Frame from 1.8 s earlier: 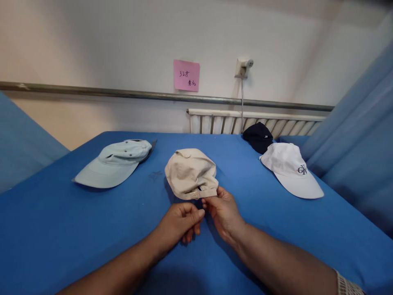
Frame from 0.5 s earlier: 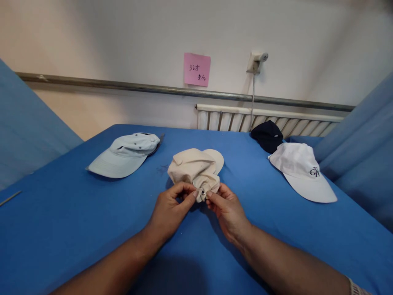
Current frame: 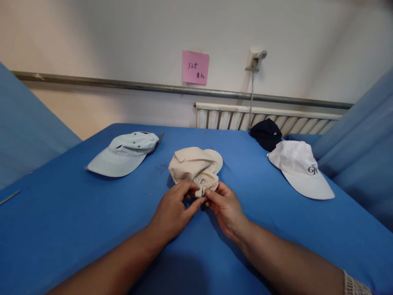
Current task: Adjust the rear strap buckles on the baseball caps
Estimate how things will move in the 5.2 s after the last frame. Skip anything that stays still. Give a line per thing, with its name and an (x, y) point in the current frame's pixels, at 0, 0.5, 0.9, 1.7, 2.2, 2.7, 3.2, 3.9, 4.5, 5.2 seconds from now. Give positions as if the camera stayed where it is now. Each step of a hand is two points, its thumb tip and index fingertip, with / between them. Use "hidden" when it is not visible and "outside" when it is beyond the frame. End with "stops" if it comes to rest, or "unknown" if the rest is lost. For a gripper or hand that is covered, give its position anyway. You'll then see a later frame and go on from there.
left hand: (202, 200)/(200, 193) (198, 197)/(204, 190) (201, 205)/(212, 196) (200, 200)/(206, 195) (200, 198)/(205, 195) (199, 197)/(205, 198) (201, 197)/(204, 190) (199, 193)/(202, 188) (198, 193)/(202, 191) (197, 194)/(202, 193)
right hand: (206, 189)/(206, 185) (208, 189)/(209, 187) (209, 190)/(208, 185) (211, 194)/(212, 187) (210, 195)/(211, 189) (210, 196)/(210, 189) (212, 188)/(213, 186) (208, 193)/(216, 173) (212, 192)/(207, 192) (211, 194)/(205, 194)

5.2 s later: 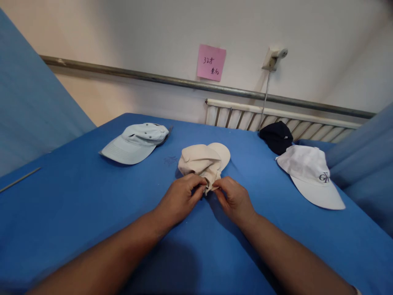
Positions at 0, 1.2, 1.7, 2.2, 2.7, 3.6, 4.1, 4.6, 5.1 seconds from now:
left hand: (204, 187)/(209, 187) (203, 185)/(208, 183) (209, 191)/(213, 176) (209, 187)/(213, 176) (210, 185)/(211, 180) (210, 184)/(207, 181) (210, 186)/(209, 181) (210, 184)/(207, 180) (210, 188)/(210, 184)

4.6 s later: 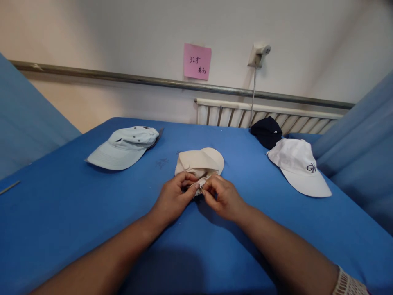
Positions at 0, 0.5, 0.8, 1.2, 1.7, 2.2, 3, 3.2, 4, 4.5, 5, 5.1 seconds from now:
left hand: (201, 184)/(198, 180) (201, 188)/(202, 184) (199, 187)/(201, 182) (196, 184)/(195, 178) (201, 188)/(198, 180) (194, 185)/(195, 178) (200, 183)/(193, 186) (198, 183)/(193, 186) (194, 183)/(193, 178) (197, 186)/(198, 178) (199, 192)/(203, 179) (201, 195)/(208, 185)
right hand: (205, 191)/(206, 194) (204, 191)/(205, 193) (205, 191)/(210, 193) (210, 184)/(213, 188) (205, 185)/(205, 181) (212, 181)/(207, 180) (203, 182)/(200, 183) (206, 182)/(201, 184) (216, 184)/(209, 182) (205, 187)/(207, 196) (207, 177)/(205, 196) (208, 175)/(203, 197)

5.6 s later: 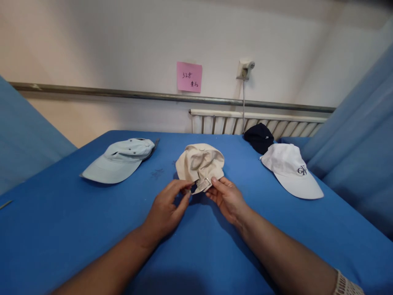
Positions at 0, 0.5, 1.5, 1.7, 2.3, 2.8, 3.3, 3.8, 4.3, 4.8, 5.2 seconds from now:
beige baseball cap: (200, 167) (200, 167) (196, 174) (196, 171) (201, 179) (197, 181) (196, 184) stops
left hand: (191, 196)/(195, 185) (187, 185)/(186, 183) (181, 189)/(185, 179) (173, 186)/(178, 176) (172, 181)/(177, 177) (170, 180)/(175, 174) (178, 185)/(184, 179) (179, 181)/(177, 177) (185, 187)/(183, 189) (177, 181)/(178, 182) (177, 182)/(177, 183)
right hand: (211, 178)/(210, 181) (211, 180)/(211, 178) (217, 187)/(210, 177) (223, 179)/(217, 173) (220, 174)/(216, 177) (221, 175)/(220, 173) (221, 175)/(220, 174) (209, 187)/(213, 189) (206, 190)/(210, 193) (220, 173)/(222, 182) (215, 193)/(215, 195)

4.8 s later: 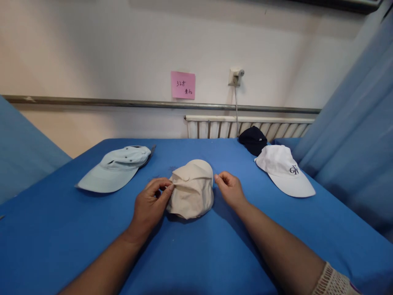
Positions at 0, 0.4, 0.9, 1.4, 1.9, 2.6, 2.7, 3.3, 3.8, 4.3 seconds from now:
beige baseball cap: (190, 190) (190, 190) (191, 191) (190, 192) (191, 192) (192, 195) (192, 195) stops
left hand: (174, 187)/(174, 187) (173, 187)/(173, 189) (175, 188)/(175, 190) (176, 190)/(176, 191) (176, 190)/(176, 191) (177, 191)/(177, 193) (176, 191)/(176, 192) (167, 186)/(168, 188) (173, 190)/(173, 181) (181, 195)/(182, 190)
right hand: (216, 176)/(218, 186) (211, 197)/(212, 199) (211, 198)/(212, 199) (206, 201)/(211, 203) (203, 193)/(208, 195) (204, 194)/(209, 198) (204, 194)/(210, 198) (202, 207)/(205, 214) (215, 182)/(214, 183) (215, 183)/(214, 183)

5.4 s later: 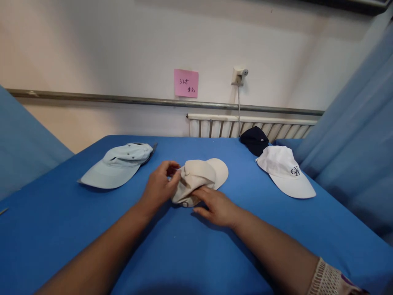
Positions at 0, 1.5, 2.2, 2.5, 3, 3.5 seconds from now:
beige baseball cap: (198, 180) (192, 179) (201, 169) (196, 175) (192, 177) (189, 178)
left hand: (180, 172)/(178, 168) (187, 208)/(186, 207) (178, 176)/(180, 169) (175, 181)/(177, 177) (163, 169)/(160, 167) (167, 162)/(165, 162)
right hand: (195, 212)/(188, 198) (223, 169)/(221, 172) (228, 174)/(228, 174) (226, 177)/(226, 167) (220, 185)/(217, 174) (219, 183)/(216, 175)

